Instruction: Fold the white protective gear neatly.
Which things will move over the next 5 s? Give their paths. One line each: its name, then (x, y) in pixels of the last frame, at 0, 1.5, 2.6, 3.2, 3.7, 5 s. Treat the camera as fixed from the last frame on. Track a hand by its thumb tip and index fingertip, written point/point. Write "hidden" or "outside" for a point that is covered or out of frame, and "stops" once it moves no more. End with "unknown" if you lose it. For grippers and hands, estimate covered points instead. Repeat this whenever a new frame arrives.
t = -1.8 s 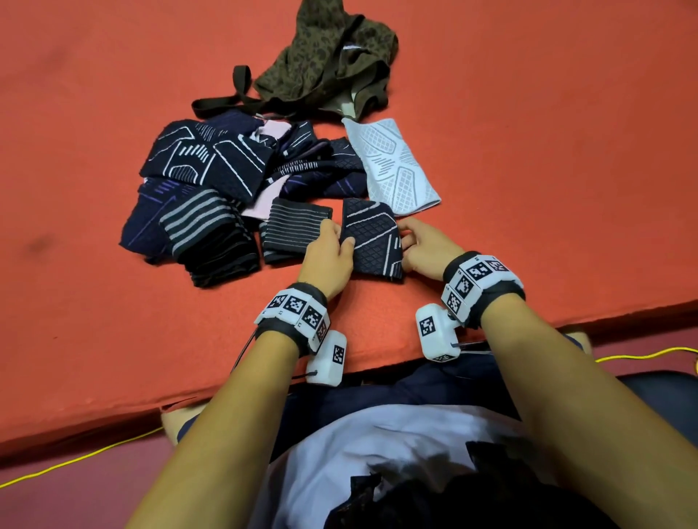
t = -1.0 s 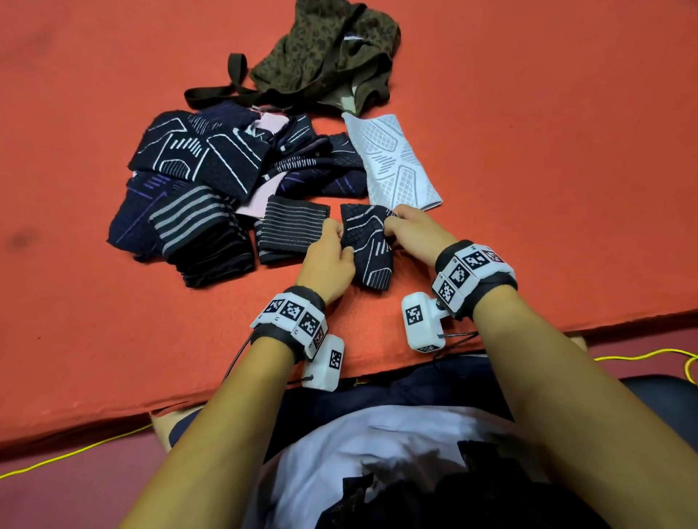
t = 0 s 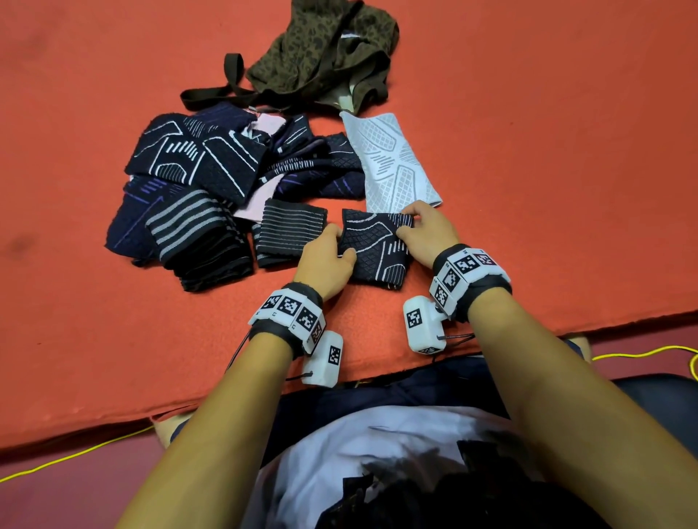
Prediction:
black knee sleeve with white lines: (376, 248) (385, 257) (386, 252) (377, 220) stops
white knee sleeve with grey pattern: (389, 163) (389, 163) (389, 163) (384, 151) (383, 146) (342, 284)
left hand: (351, 247)/(345, 242) (367, 262)/(366, 229) (373, 250)/(363, 229) (367, 209)/(372, 184) (364, 202)/(379, 186) (288, 278)/(311, 267)
right hand: (396, 230)/(395, 221) (389, 246)/(386, 230) (403, 241)/(399, 227) (399, 206)/(387, 199) (394, 178)/(404, 155) (354, 249)/(345, 249)

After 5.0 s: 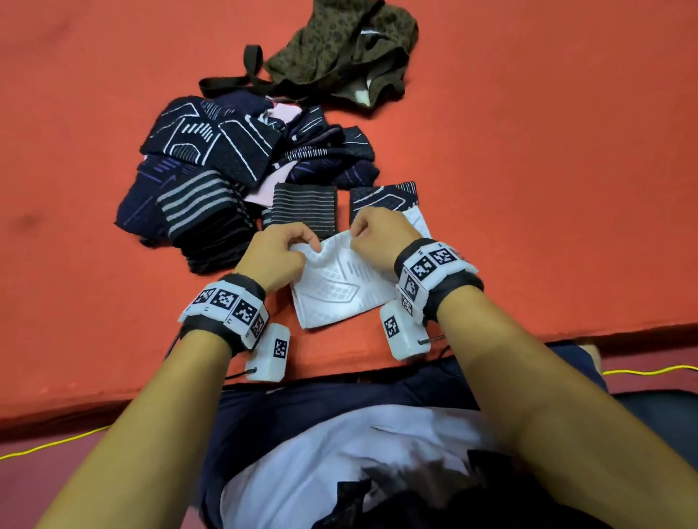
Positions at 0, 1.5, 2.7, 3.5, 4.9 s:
white knee sleeve with grey pattern: (349, 273) (363, 272) (386, 265) (393, 264) (381, 206)
left hand: (294, 264)/(319, 254) (344, 228)/(354, 224) (352, 243)/(355, 236) (365, 244)/(366, 231) (353, 214)/(354, 186)
right hand: (363, 239)/(353, 239) (350, 237)/(375, 255) (401, 262)/(411, 253) (404, 246)/(424, 244) (424, 205)/(401, 183)

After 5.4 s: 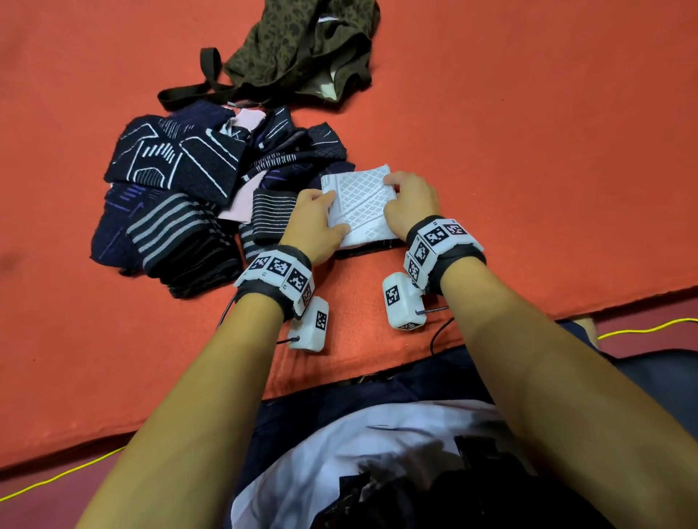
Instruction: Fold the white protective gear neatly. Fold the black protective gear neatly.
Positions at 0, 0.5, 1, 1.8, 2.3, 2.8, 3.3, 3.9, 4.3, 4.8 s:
white knee sleeve with grey pattern: (361, 206) (351, 191) (345, 190) (332, 189) stops
black knee sleeve with white lines: (174, 158) (174, 158) (174, 158) (174, 158) (179, 161) (181, 162) (273, 154) (316, 219) (322, 214) (332, 207)
left hand: (346, 221)/(328, 187) (342, 222)/(333, 201) (347, 230)/(340, 209) (307, 192)/(315, 181) (164, 180)/(172, 161) (154, 159)/(173, 152) (271, 153)/(280, 148) (330, 226)/(337, 220) (293, 222)/(290, 197) (320, 226)/(331, 209)
right hand: (403, 203)/(387, 177) (387, 199)/(375, 181) (370, 215)/(372, 187) (336, 194)/(346, 189) (211, 157)/(212, 146) (210, 145)/(207, 125) (290, 154)/(289, 131) (334, 230)/(333, 195) (364, 217)/(360, 192) (362, 213)/(369, 208)

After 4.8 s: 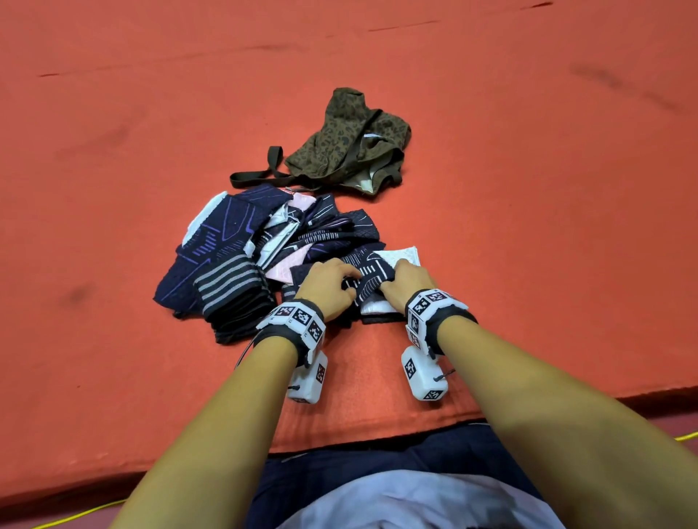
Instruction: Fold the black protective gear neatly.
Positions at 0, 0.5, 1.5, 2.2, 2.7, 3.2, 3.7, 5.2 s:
black knee sleeve with white lines: (363, 277) (362, 267) (359, 273) (335, 285) (330, 285) (333, 285) (337, 287) (370, 265)
left hand: (352, 292)/(362, 278) (353, 296)/(356, 275) (336, 283)/(344, 267) (319, 260)/(316, 250) (312, 268)/(309, 258) (316, 265)/(315, 261) (317, 266)/(317, 259) (340, 275)/(338, 252)
right hand: (388, 284)/(395, 280) (394, 259)/(384, 263) (367, 289)/(369, 281) (360, 298)/(350, 261) (348, 271)/(356, 276) (349, 273)/(360, 283) (351, 274)/(362, 286) (402, 251)/(402, 247)

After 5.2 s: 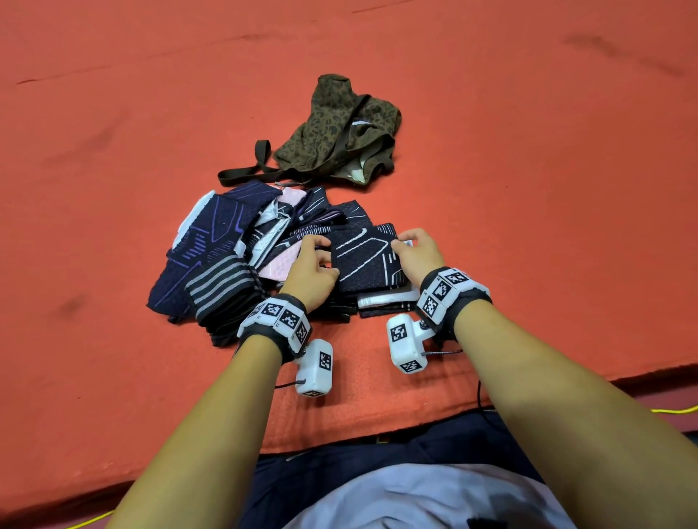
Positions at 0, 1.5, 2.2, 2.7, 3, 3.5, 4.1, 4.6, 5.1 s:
black knee sleeve with white lines: (363, 259) (368, 282) stops
navy knee sleeve with purple lines: (200, 248) (200, 248) (200, 248) (200, 248) (200, 248) (216, 230) (229, 220) (242, 214) (287, 200)
left hand: (335, 270)/(331, 247) (309, 276)/(320, 262) (287, 277)/(304, 262) (292, 248)/(300, 245) (252, 233)/(261, 226) (207, 247)/(200, 233) (238, 241)/(227, 220) (236, 240)/(235, 209) (257, 215)/(269, 196)
right hand: (397, 241)/(397, 238) (346, 286)/(328, 266) (321, 275)/(325, 262) (316, 248)/(321, 250) (285, 229)/(287, 231) (249, 228)/(236, 211) (246, 210)/(236, 212) (269, 207)/(244, 195) (325, 191)/(308, 182)

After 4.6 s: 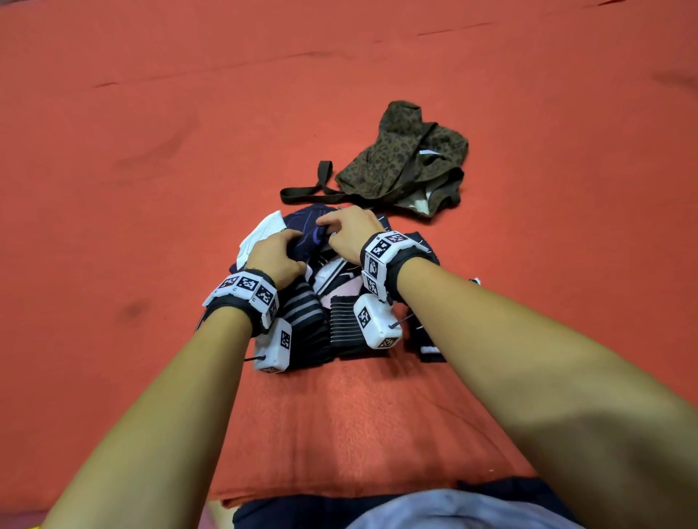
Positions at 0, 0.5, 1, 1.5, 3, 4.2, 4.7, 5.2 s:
navy knee sleeve with purple lines: (309, 240) (356, 231) (421, 264) (410, 305) (415, 314) (435, 301) (442, 297) (450, 303)
left hand: (301, 266)/(301, 234) (325, 243)/(337, 224) (392, 265)/(409, 250) (376, 304)/(377, 276) (386, 274)/(400, 284) (419, 308)/(402, 279) (419, 298)/(413, 288) (424, 292)/(417, 295)
right hand: (340, 238)/(315, 222) (398, 226)/(380, 215) (466, 263)/(452, 265) (441, 300)/(451, 308) (403, 280)/(431, 308) (459, 284)/(465, 301) (470, 283)/(475, 289) (482, 295)/(492, 277)

